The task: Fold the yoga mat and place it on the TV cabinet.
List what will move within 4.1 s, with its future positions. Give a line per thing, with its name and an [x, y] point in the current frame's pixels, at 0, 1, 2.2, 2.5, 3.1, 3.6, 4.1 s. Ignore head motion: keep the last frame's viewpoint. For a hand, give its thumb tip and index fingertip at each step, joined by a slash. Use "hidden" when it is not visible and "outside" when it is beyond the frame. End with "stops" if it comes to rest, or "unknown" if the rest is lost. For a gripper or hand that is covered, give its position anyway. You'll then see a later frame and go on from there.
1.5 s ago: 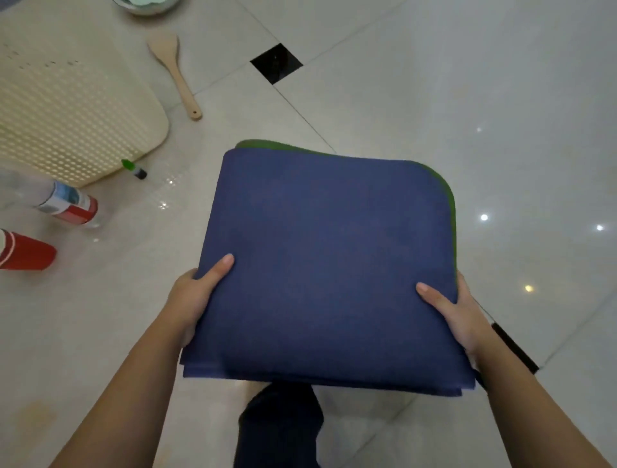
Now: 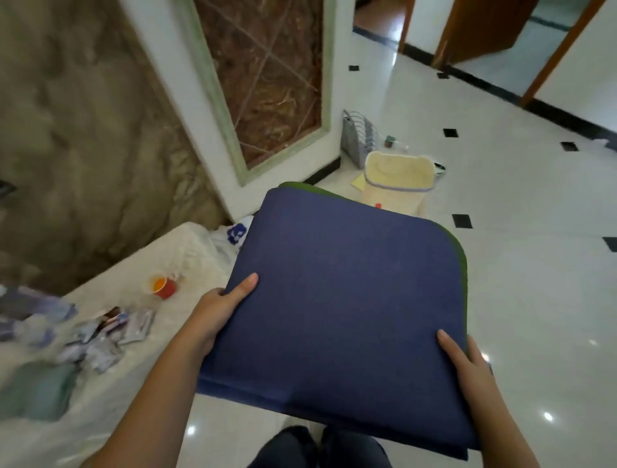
folded navy yoga mat: [342, 314] outside outside outside outside outside outside
left hand: [258, 274]/[256, 292] outside outside outside outside outside outside
right hand: [438, 329]/[438, 323] outside outside outside outside outside outside

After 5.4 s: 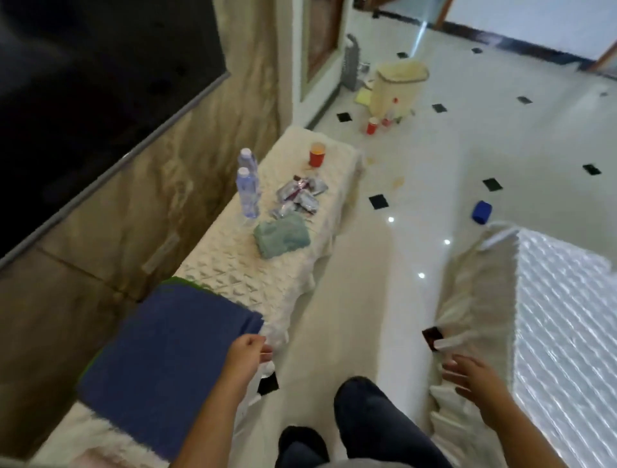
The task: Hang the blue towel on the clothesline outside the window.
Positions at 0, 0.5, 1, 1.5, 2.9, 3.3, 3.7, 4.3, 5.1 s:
blue towel: [481, 212] [481, 212] [481, 212] [481, 212] [478, 200] [532, 181] [613, 148] [543, 175] [397, 269]
left hand: [260, 337]/[267, 340] [417, 257]/[419, 262] [441, 171]/[443, 175] [477, 121]/[477, 124] [465, 186]/[464, 189] [503, 154]/[500, 158] [561, 107]/[558, 112] [606, 141]/[603, 139] [546, 297]/[545, 292]
right hand: [457, 362]/[447, 358] [532, 360]/[526, 362] [537, 224]/[538, 221] [531, 159]/[524, 161] [479, 200]/[480, 201] [533, 180]/[534, 182] [615, 146]/outside [549, 170]/[547, 180] [401, 269]/[392, 275]

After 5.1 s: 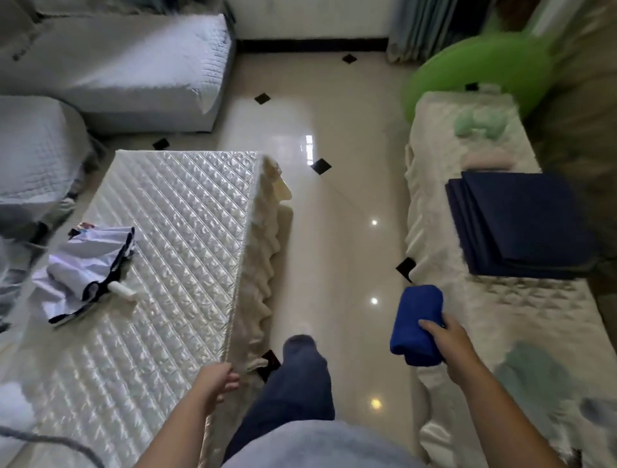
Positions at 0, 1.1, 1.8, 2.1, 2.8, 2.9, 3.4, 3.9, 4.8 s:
blue towel: [417, 324] outside outside outside outside outside outside outside outside
left hand: [231, 368]/[236, 369] [275, 58]/[278, 61] outside outside outside outside outside outside outside
right hand: [420, 319]/[422, 312] [369, 14]/[370, 18] outside outside outside outside outside outside outside

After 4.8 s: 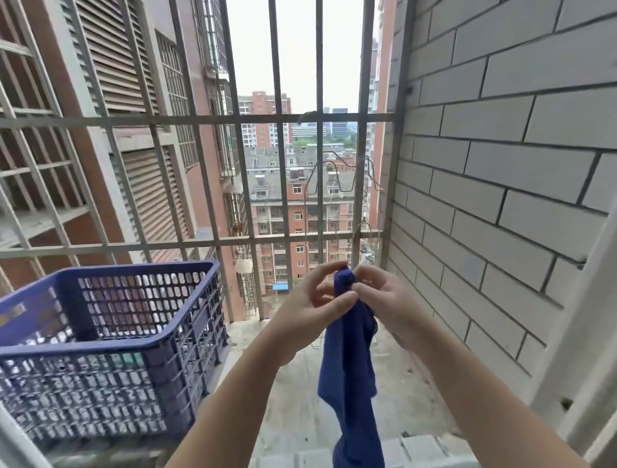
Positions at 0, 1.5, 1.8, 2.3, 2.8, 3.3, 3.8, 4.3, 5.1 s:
blue towel: [349, 367] [345, 246] [342, 244] [342, 256] [342, 253] [345, 255] [345, 249] [343, 250] [344, 255]
left hand: [354, 293]/[354, 263] [292, 217]/[297, 209] [298, 216]/[311, 212] [311, 237]/[308, 238] [322, 225]/[321, 224] [317, 221]/[319, 225] [321, 229]/[320, 226] [308, 236]/[319, 231] [328, 340]/[334, 335]
right hand: [346, 288]/[348, 292] [388, 210]/[381, 211] [386, 210]/[374, 210] [374, 237]/[369, 236] [371, 227]/[368, 226] [377, 220]/[369, 220] [368, 227]/[368, 225] [374, 224]/[362, 225] [395, 309]/[394, 306]

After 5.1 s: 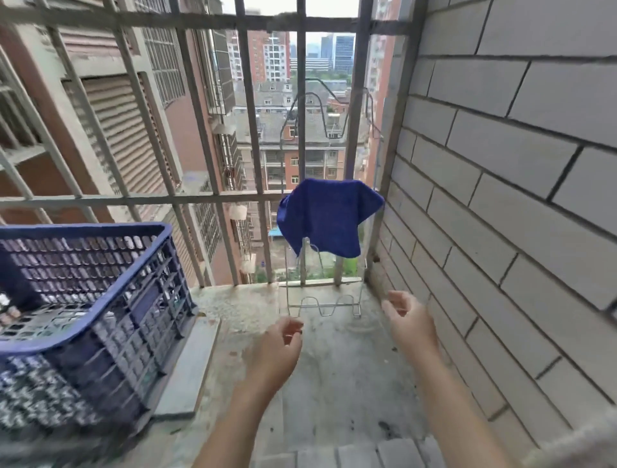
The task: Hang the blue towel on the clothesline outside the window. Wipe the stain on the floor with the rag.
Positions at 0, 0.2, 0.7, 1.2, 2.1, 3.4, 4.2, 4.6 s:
left hand: [297, 331]/[305, 324] [292, 411]/[302, 407] outside unknown
right hand: [383, 297]/[382, 292] [386, 387]/[383, 379] outside unknown

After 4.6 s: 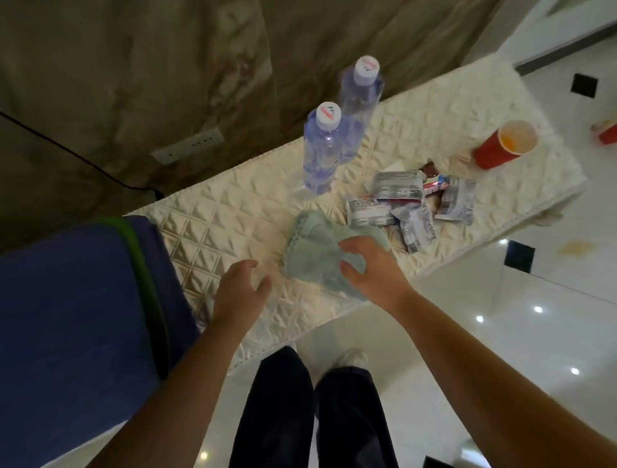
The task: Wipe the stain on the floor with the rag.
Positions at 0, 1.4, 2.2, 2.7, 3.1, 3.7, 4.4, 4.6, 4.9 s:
pale green rag: [333, 253] [415, 353] outside outside outside outside [576, 186] [574, 187] [602, 191]
left hand: [268, 274]/[254, 258] [285, 275]/[283, 273] outside outside outside [599, 180]/[588, 169] [538, 202]/[535, 174] stops
right hand: [343, 266]/[339, 250] [408, 347]/[450, 308] unknown

